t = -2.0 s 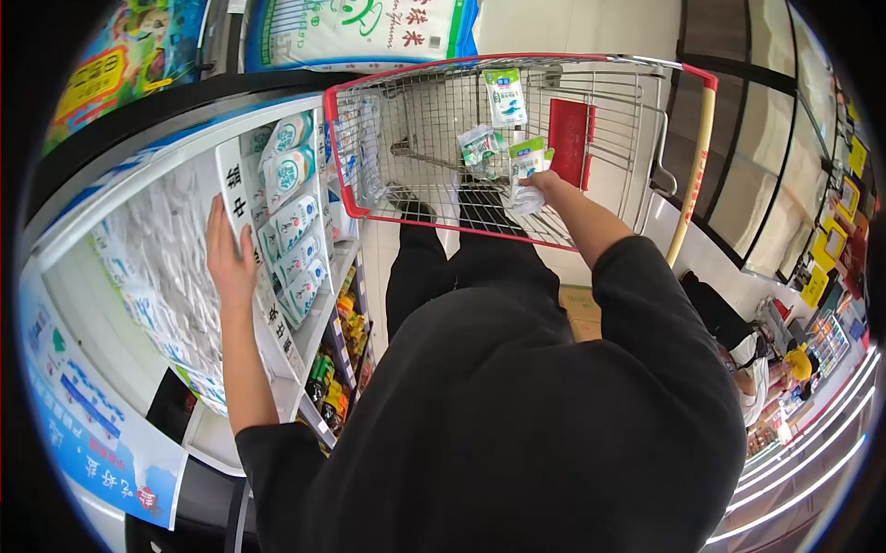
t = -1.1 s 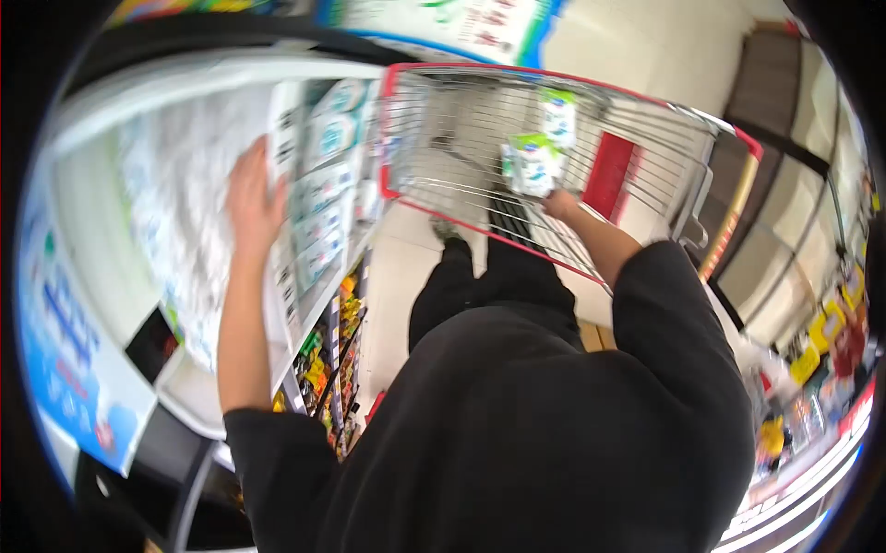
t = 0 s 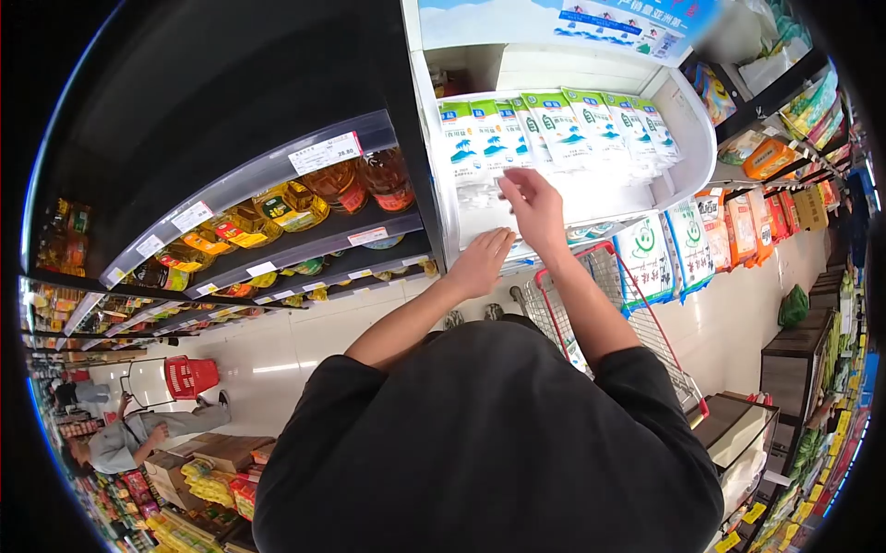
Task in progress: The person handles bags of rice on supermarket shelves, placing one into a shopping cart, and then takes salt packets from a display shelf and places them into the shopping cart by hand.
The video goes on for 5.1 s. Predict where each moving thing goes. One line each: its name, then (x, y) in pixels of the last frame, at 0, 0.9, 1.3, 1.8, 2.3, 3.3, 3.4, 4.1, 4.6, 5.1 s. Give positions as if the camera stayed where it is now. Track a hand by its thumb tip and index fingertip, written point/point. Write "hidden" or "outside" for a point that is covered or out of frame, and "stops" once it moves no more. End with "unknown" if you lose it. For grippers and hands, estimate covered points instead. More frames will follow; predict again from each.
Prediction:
green and white salt packet: (496, 191) (516, 218) (529, 198) (511, 213) (507, 210) (503, 215) (514, 224) stops
green and white salt packet: (592, 122) (592, 122) (592, 122) (592, 122) (594, 119) (516, 216) hidden hidden hidden hidden
green and white salt packet: (556, 124) (556, 124) (556, 124) (556, 124) (556, 124) (556, 124) (556, 124) (551, 129) (550, 150) (539, 207)
left hand: (501, 277)/(512, 235) (537, 279)/(536, 227) (527, 260)/(533, 212) (515, 236)/(510, 218) (518, 231)/(509, 204) (505, 218)/(500, 200) (523, 238)/(517, 211) (524, 237)/(518, 210) (521, 239)/(514, 210) (534, 238)/(527, 208)
right hand: (506, 186)/(509, 179) (542, 237)/(535, 243) (551, 217)/(544, 223) (610, 134)/(615, 126) (595, 138)/(603, 137) (545, 199)/(538, 187) (580, 133)/(592, 120) (553, 136)/(580, 128) (559, 155)/(558, 142) (538, 217)/(519, 209)

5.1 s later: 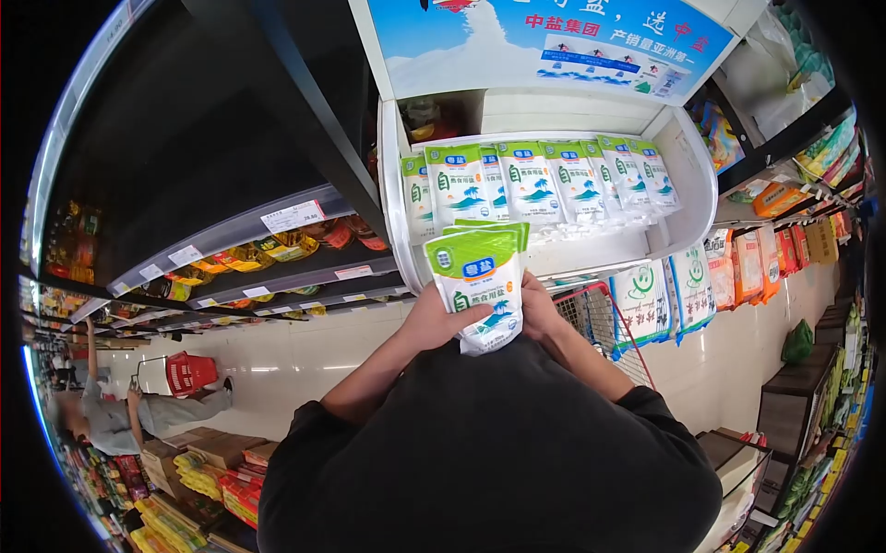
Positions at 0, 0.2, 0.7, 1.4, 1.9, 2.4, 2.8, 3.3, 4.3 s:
green and white salt packet: (478, 289) (495, 288) (508, 278) (482, 329) (470, 353) (567, 388) (622, 414) (600, 416) (588, 398)
left hand: (487, 311)/(486, 277) (499, 307)/(484, 267) (496, 308)/(446, 234) (488, 306)/(476, 255) (482, 310)/(484, 283) (551, 310)/(552, 297) (545, 279)/(552, 263) (553, 287)/(567, 271) (549, 287)/(563, 269)
right hand: (503, 281)/(487, 269) (536, 258)/(486, 260) (514, 285)/(500, 260) (492, 330)/(481, 285) (484, 377)/(482, 339) (551, 402)/(549, 384) (604, 407)/(598, 406) (583, 412)/(577, 417) (566, 413)/(564, 415)

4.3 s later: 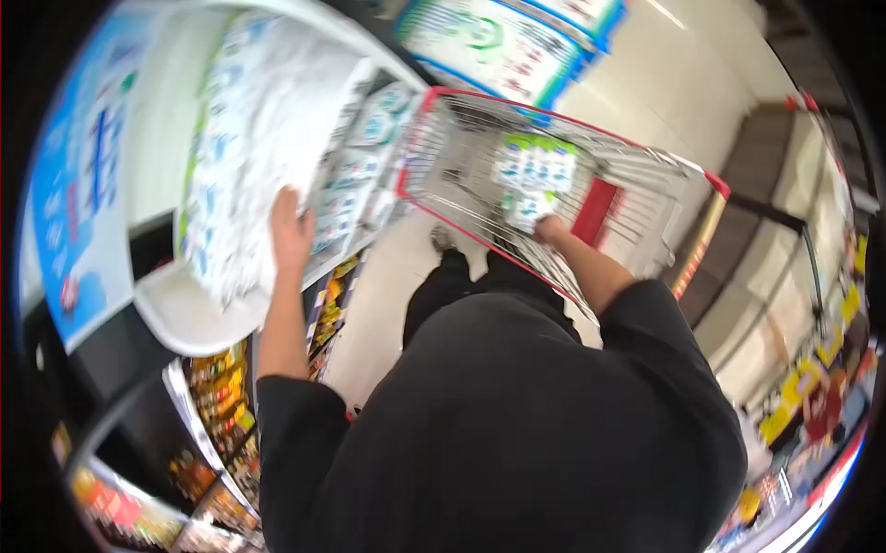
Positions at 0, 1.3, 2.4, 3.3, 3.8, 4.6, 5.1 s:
green and white salt packet: (527, 206) (363, 265) hidden hidden hidden hidden hidden
green and white salt packet: hidden (235, 43) (255, 219) (249, 241) (284, 217) (279, 237) (310, 215)
green and white salt packet: hidden hidden (150, 157) (165, 191) (230, 231) hidden hidden
left hand: (308, 212)/(295, 191) (293, 229)/(272, 208) (251, 242)/(248, 220) (225, 262)/(225, 246) (233, 240)/(243, 216) (229, 233)/(221, 204) (259, 209)/(248, 185)
right hand: (534, 230)/(536, 231) (216, 89)/(217, 62) (235, 263)/(224, 266) (207, 178)/(206, 150) (287, 245)/(282, 214) (264, 280)/(267, 244) (307, 258)/(315, 225)

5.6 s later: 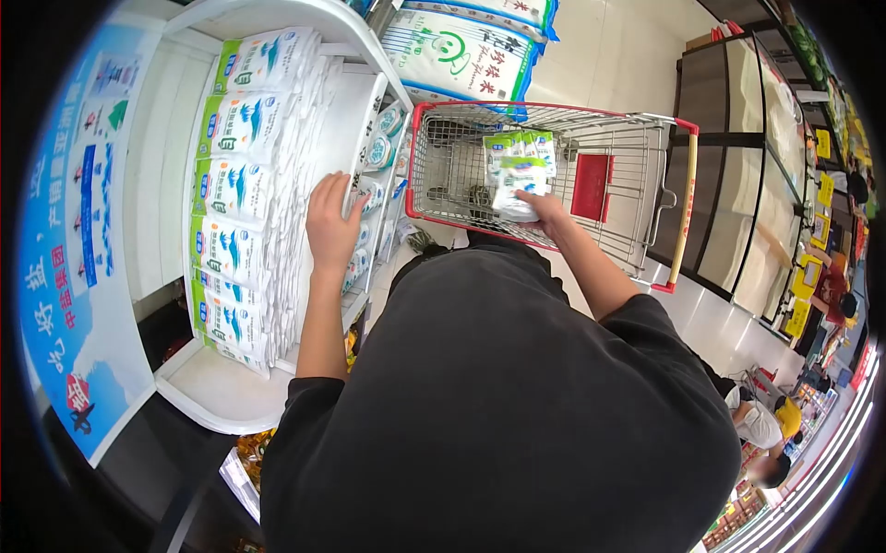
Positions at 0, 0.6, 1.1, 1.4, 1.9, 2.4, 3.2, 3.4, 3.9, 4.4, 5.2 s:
green and white salt packet: (519, 188) (514, 190) (493, 193) (493, 193) (493, 193) hidden hidden hidden hidden hidden hidden
green and white salt packet: hidden hidden (248, 118) (248, 118) (246, 119) (453, 187) (457, 202) (451, 204) (493, 189) (500, 214) (493, 204)
green and white salt packet: hidden hidden hidden (216, 206) (216, 206) (216, 206) (215, 204) (202, 216) (421, 242) (438, 248) (451, 210)
green and white salt packet: hidden hidden (265, 58) (265, 58) (265, 58) (265, 58) (265, 58) (265, 58) (265, 58) (266, 56) (291, 90)
left hand: (361, 198)/(345, 177) (375, 201)/(347, 164) (361, 208)/(337, 181) (276, 207)/(244, 200) (256, 161)/(255, 153) (423, 292)/(423, 286) (251, 212)/(233, 195) (240, 244)/(221, 226) (434, 291)/(445, 268) (223, 56)/(210, 71) (237, 129)/(243, 109)
right hand: (517, 191)/(521, 196) (526, 209)/(529, 209) (516, 220)/(516, 225) (521, 230)/(523, 230) (500, 217)/(500, 214) (440, 147)/(385, 181) (439, 191)/(412, 180) (438, 183)/(408, 188) (484, 184)/(431, 168) (490, 223)/(458, 175) (511, 188)/(481, 173)

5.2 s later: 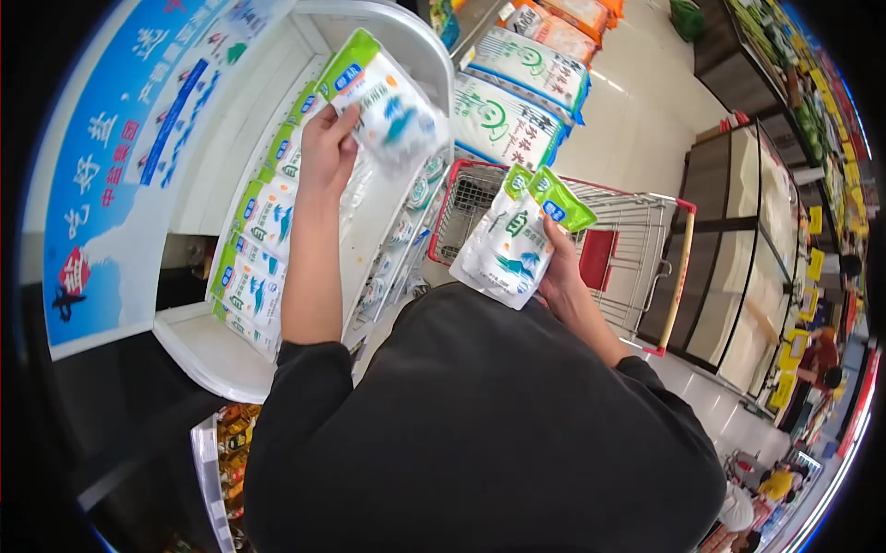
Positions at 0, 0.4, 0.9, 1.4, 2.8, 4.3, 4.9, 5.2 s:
green and white salt packet: (383, 105) (506, 233) (522, 254) (523, 250) hidden hidden hidden hidden
green and white salt packet: hidden hidden hidden (287, 217) (268, 219) (461, 236) (448, 238) hidden
green and white salt packet: hidden hidden hidden hidden hidden (263, 216) (272, 219) (433, 227)
left hand: (354, 109)/(358, 98) (499, 227)/(496, 212) (473, 258)/(464, 238) (434, 274)/(424, 261) (309, 228)/(292, 220) (310, 230)/(289, 211) (307, 236)/(300, 224) (430, 289)/(436, 275)
right hand: (547, 219)/(523, 208) (525, 228)/(505, 212) (525, 242)/(522, 240) (544, 258)/(543, 256) (457, 237)/(453, 232) (462, 228)/(453, 215) (453, 213)/(439, 215) (458, 206)/(438, 211)

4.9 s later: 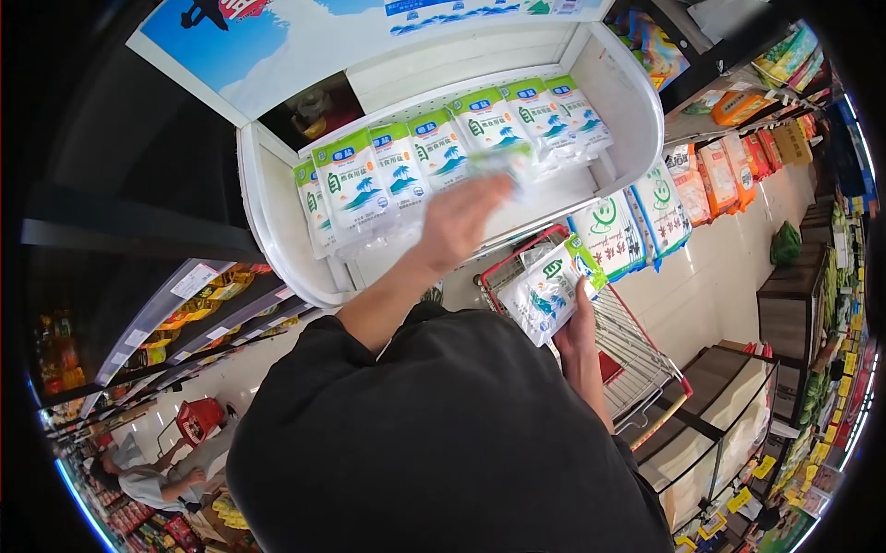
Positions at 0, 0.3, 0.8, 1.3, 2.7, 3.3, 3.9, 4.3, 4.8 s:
green and white salt packet: (498, 169) (572, 279) (548, 282) (547, 285) (553, 348) (546, 318) (528, 311) (528, 311) hidden
green and white salt packet: hidden hidden hidden hidden hidden hidden (389, 166) (389, 167) (414, 170)
left hand: (497, 205)/(505, 193) (535, 321)/(548, 314) (389, 220)/(360, 186) (378, 201)/(379, 196) (500, 308)/(506, 295) (490, 308)/(494, 296) (428, 214)/(407, 171) (430, 208)/(420, 179) (438, 208)/(442, 198)
right hand: (577, 277)/(559, 267) (583, 275)/(562, 264) (561, 281)/(550, 267) (559, 282)/(545, 270) (559, 341)/(554, 339) (540, 329)/(536, 331) (545, 295)/(543, 291) (533, 282)/(529, 275) (532, 269)/(513, 267)

